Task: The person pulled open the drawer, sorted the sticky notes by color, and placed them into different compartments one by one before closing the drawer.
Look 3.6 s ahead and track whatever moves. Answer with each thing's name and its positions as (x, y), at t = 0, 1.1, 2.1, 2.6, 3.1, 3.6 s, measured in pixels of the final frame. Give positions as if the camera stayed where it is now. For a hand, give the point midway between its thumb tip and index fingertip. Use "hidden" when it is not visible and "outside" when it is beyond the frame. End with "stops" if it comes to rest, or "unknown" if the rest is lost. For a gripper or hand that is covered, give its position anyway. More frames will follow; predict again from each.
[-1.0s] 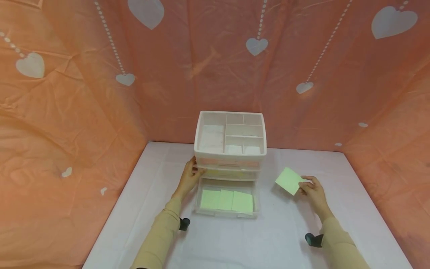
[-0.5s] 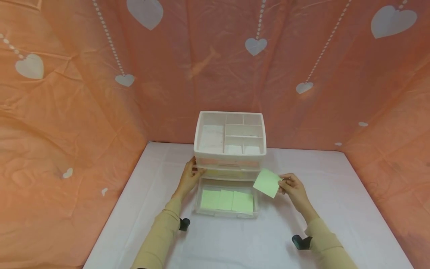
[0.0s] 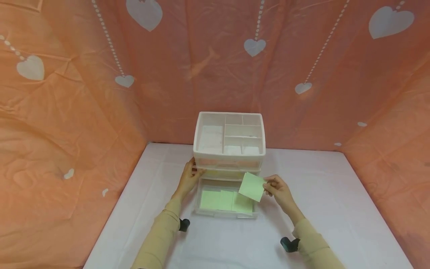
green sticky note pad: (252, 187) (232, 202) (234, 196) stops
clear plastic drawer: (226, 201) (226, 201) (226, 201) (226, 201) (228, 197) (227, 189)
right hand: (261, 183) (240, 195) (226, 205) (223, 223) (225, 213) (223, 198)

